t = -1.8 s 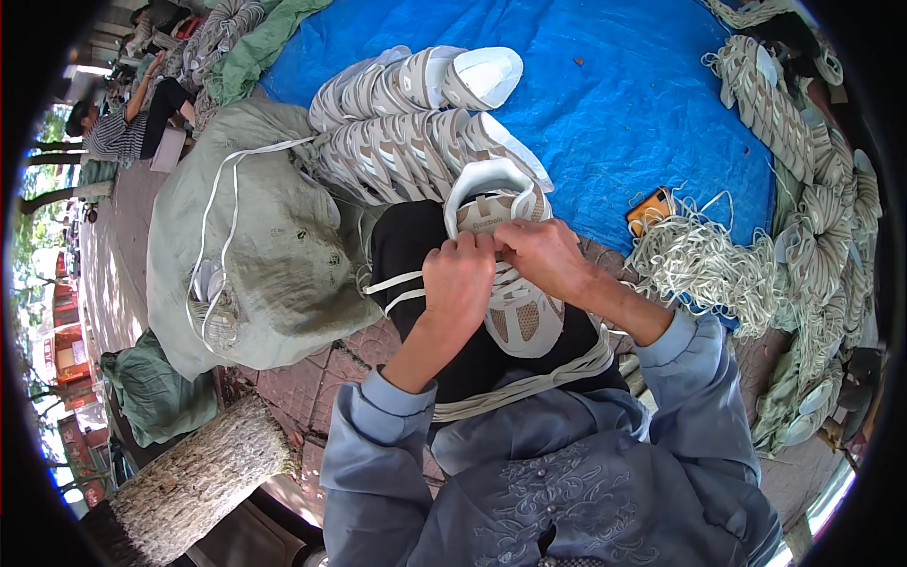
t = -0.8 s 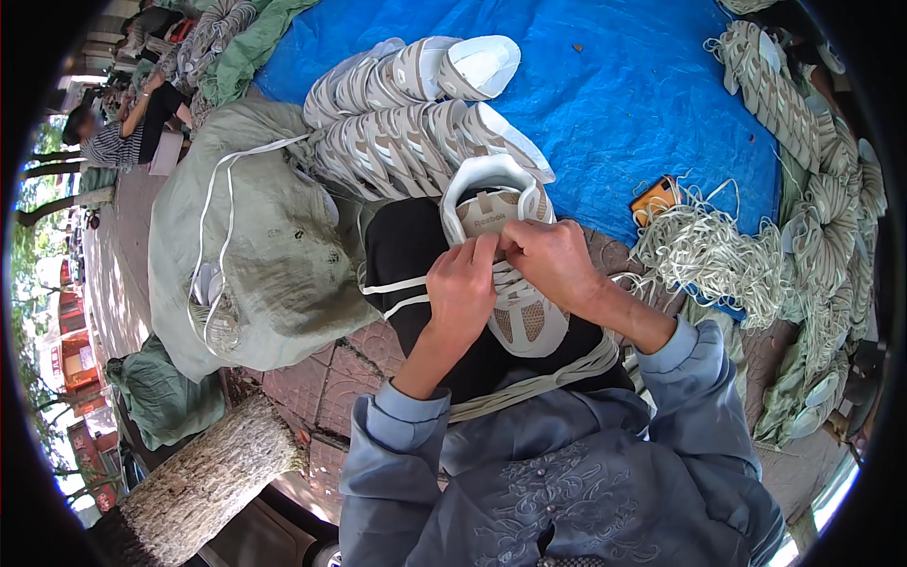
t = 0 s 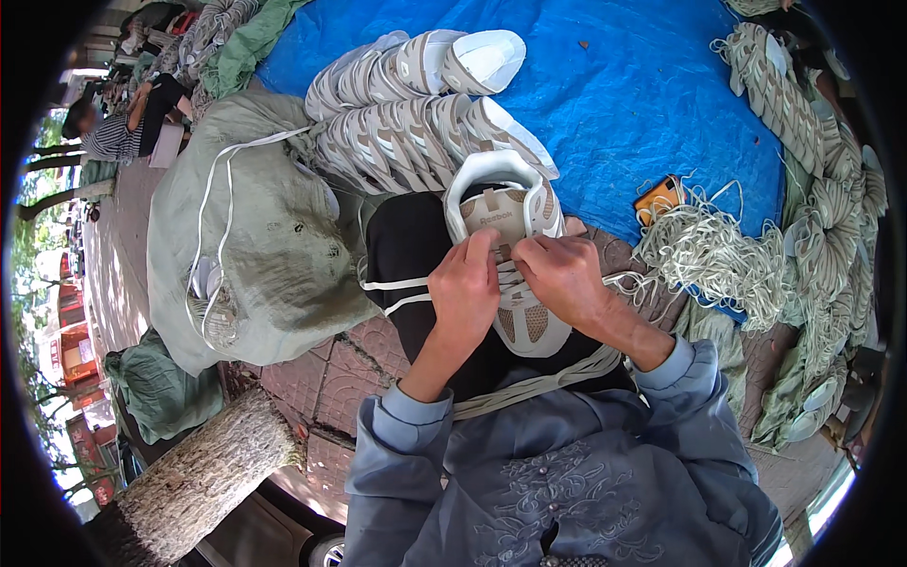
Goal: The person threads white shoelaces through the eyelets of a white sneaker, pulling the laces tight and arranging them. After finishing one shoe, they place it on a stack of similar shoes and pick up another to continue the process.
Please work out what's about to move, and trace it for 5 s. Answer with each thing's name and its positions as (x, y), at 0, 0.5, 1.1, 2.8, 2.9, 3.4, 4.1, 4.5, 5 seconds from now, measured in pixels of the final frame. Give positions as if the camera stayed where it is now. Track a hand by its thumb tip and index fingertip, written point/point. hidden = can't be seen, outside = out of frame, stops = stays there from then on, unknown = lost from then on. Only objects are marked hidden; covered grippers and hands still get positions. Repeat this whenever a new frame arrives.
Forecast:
white shoelace: (510, 279) (515, 282) (510, 279) (530, 252) (529, 250) (521, 265) (506, 250) (513, 243) (524, 257)
left hand: (488, 252)/(491, 238) (497, 258)/(498, 240) (507, 286)/(503, 263) (495, 248)/(489, 229) (493, 249)/(486, 230) (489, 248)/(486, 229) (167, 311)/(163, 306) (189, 318)/(185, 312) (503, 256)/(501, 232)
right hand: (525, 255)/(526, 256) (511, 261)/(513, 253) (507, 253)/(502, 238) (561, 220)/(558, 213) (550, 224)/(546, 216) (539, 226)/(542, 224) (731, 80)/(730, 75) (739, 72)/(737, 66) (540, 226)/(540, 228)

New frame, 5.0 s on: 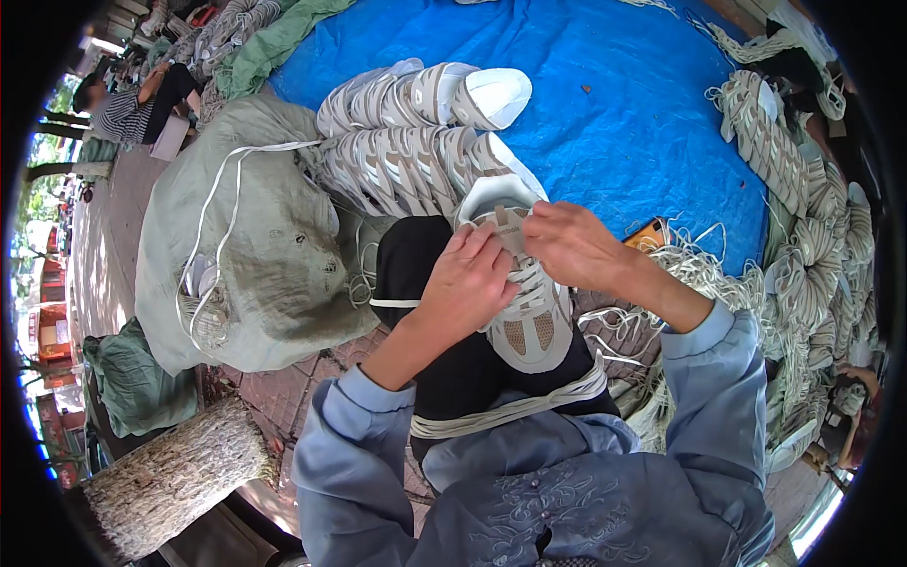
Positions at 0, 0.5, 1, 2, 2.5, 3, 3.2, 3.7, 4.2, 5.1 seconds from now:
left hand: (505, 282)/(505, 258) (493, 280)/(488, 270) (524, 276)/(525, 268) (511, 274)/(510, 272) (507, 252)/(504, 247) (525, 257)/(524, 253) (513, 272)/(519, 267) (511, 260)/(512, 257) (513, 284)/(511, 279) (523, 282)/(525, 275)
right hand: (541, 256)/(540, 258) (571, 240)/(567, 241) (566, 246)/(567, 241) (561, 237)/(557, 236) (559, 233)/(552, 235) (557, 235)/(549, 236) (559, 236)/(545, 234) (558, 237)/(542, 227) (547, 279)/(537, 270) (554, 291)/(555, 291)

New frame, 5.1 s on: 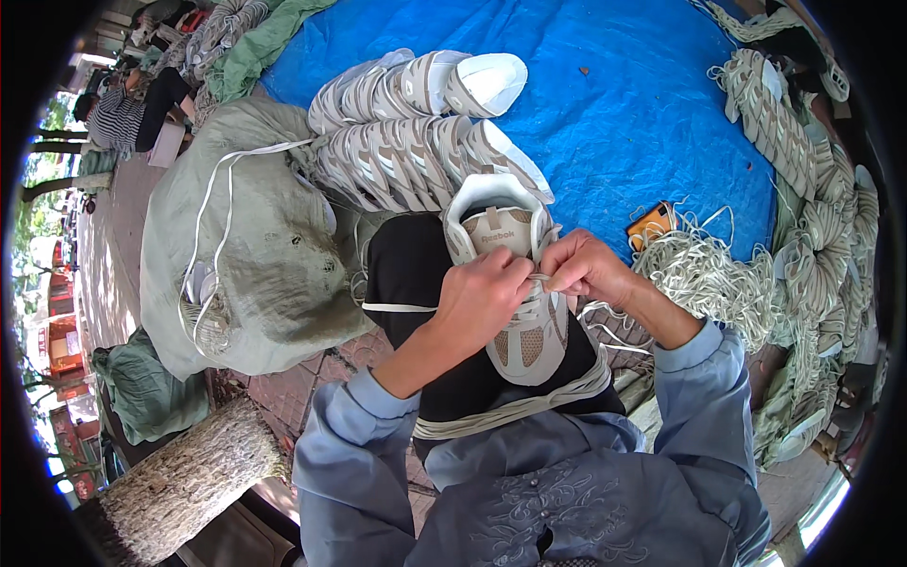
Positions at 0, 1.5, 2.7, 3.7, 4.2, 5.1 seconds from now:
white shoelace: (527, 291) (520, 289) (507, 287) (502, 280) (514, 276) (523, 269)
left hand: (519, 279)/(521, 272) (511, 260)/(512, 270) (462, 271)/(460, 263) (425, 259)/(429, 239) (479, 267)/(482, 247) (507, 280)/(505, 263)
right hand: (552, 287)/(553, 287) (537, 282)/(541, 288) (529, 275)/(540, 283) (536, 246)/(544, 247) (590, 194)/(601, 201) (645, 183)/(652, 184)

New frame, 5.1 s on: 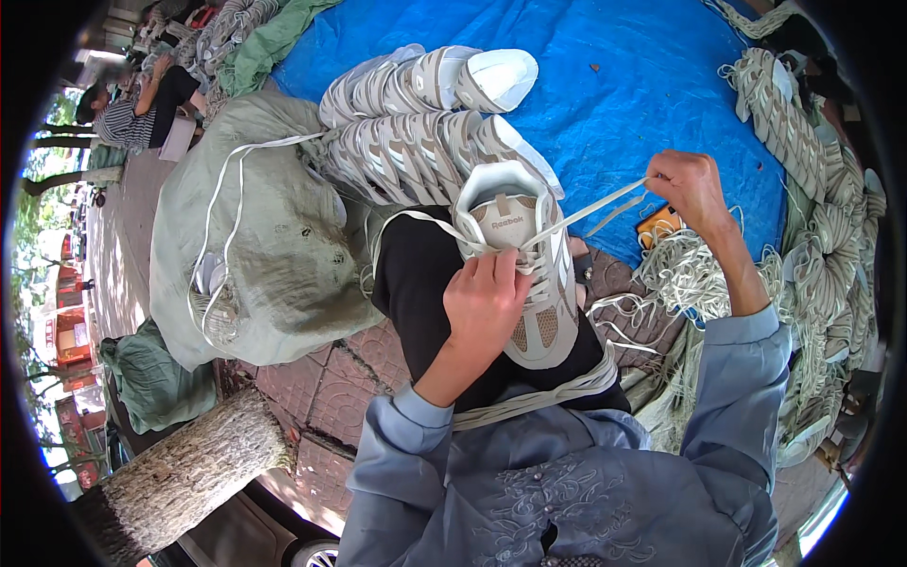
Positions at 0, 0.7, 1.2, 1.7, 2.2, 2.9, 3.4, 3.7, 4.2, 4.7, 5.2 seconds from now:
white shoelace: (530, 262) (520, 270) (521, 271) (529, 267) (517, 266) (501, 276) (513, 268) (523, 267) (521, 269) (514, 271) (509, 277)
left hand: (514, 273)/(513, 256) (499, 272)/(502, 269) (500, 232)/(497, 228) (492, 241)/(510, 218) (484, 250)/(483, 246) (451, 276)/(449, 276) (361, 277)/(361, 269) (367, 285)/(373, 289) (203, 266)/(208, 259) (229, 277)/(233, 272) (471, 264)/(470, 261)
right hand: (654, 178)/(660, 180) (651, 186)/(658, 185) (658, 180)/(666, 179) (686, 148)/(696, 154) (683, 125)/(681, 124) (714, 115)/(711, 108) (754, 139)/(752, 129) (758, 151)/(753, 139) (807, 154)/(802, 145) (794, 162)/(792, 152) (508, 262)/(507, 263)

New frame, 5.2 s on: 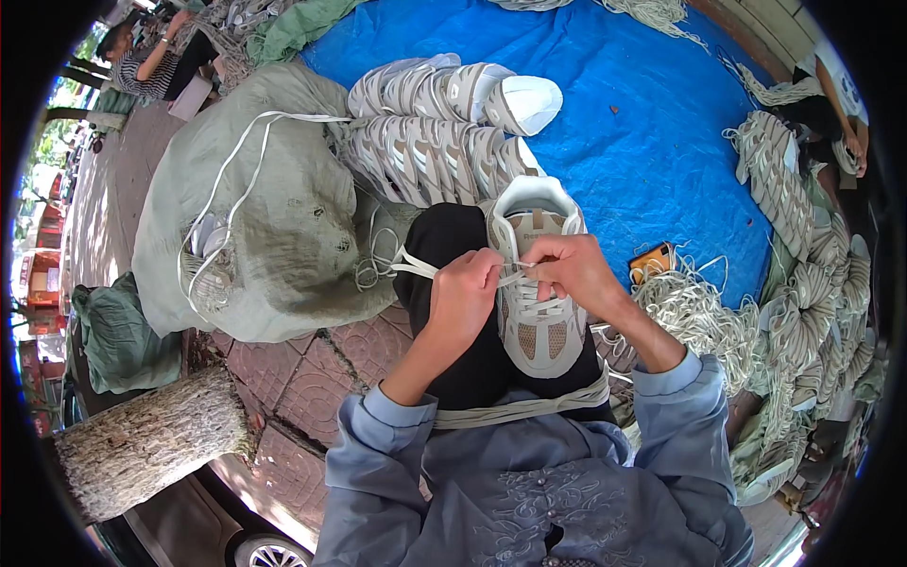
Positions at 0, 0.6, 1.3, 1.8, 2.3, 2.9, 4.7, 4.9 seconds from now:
white shoelace: (530, 285) (531, 287) (534, 287) (542, 285) (547, 285) (543, 284) (536, 272) (537, 266)
left hand: (495, 268)/(496, 265) (498, 284)/(498, 277) (504, 281)/(498, 272) (507, 278)/(509, 275) (521, 268)/(522, 261) (536, 248)/(537, 245) (438, 186)/(449, 183) (330, 181)/(333, 173)
right hand: (532, 271)/(530, 272) (529, 275)/(527, 277) (580, 262)/(577, 259) (570, 267)/(574, 265) (567, 267)/(574, 265) (568, 265)/(574, 263) (576, 242)/(580, 241) (660, 170)/(663, 179)

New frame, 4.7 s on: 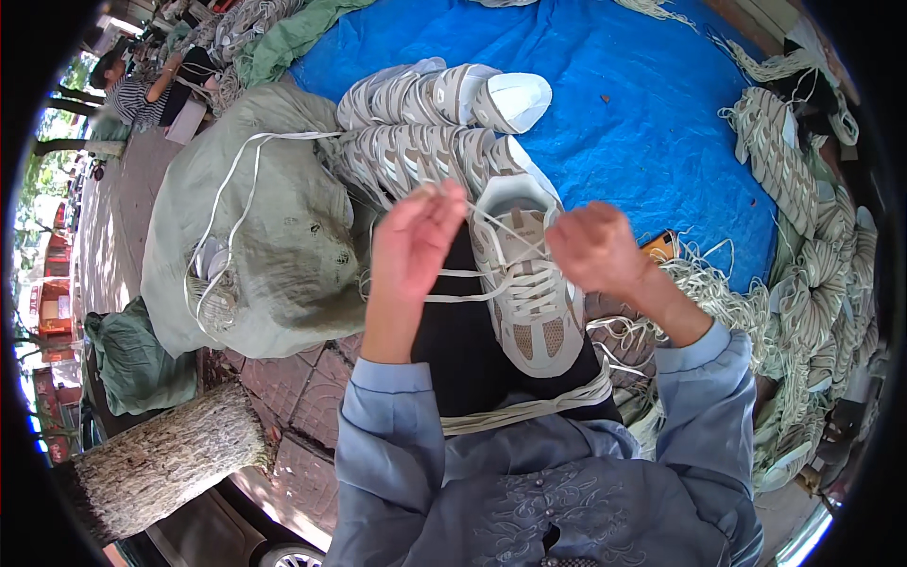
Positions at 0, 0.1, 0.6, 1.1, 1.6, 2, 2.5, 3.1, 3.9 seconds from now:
left hand: (420, 195)/(431, 191) (319, 197)/(322, 189) (323, 209)/(309, 189) (483, 266)/(491, 258) (480, 270)/(479, 264) (488, 278)/(492, 271) (487, 275)/(504, 265) (486, 271)/(497, 264) (504, 246)/(502, 246)
right hand: (567, 240)/(571, 238) (651, 158)/(655, 167) (706, 168)/(705, 158) (552, 256)/(551, 255) (555, 255)/(560, 255) (560, 251)/(566, 251) (576, 233)/(572, 230) (623, 208)/(621, 204) (612, 207)/(606, 192)

